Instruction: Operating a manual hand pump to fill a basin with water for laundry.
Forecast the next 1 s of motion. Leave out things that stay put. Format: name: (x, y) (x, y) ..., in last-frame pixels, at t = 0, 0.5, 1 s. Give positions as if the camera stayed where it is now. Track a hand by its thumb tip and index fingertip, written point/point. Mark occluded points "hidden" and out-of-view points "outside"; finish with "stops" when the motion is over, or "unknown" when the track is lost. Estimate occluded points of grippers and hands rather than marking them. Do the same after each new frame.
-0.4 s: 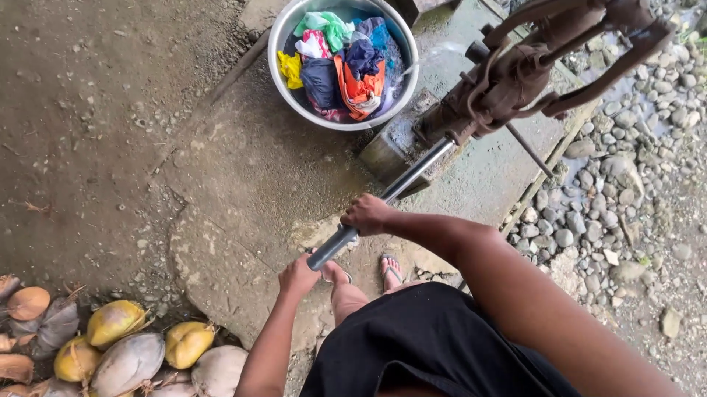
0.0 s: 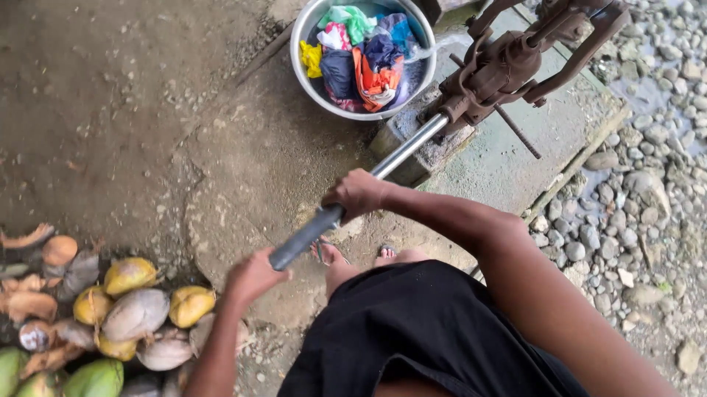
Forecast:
long metal pump handle: (381, 170) (404, 166) (379, 170)
left hand: (292, 277)/(280, 258) (293, 301)/(269, 285) (283, 265)/(273, 253)
right hand: (343, 227)/(330, 209) (350, 232)/(334, 215) (325, 214)/(327, 208)

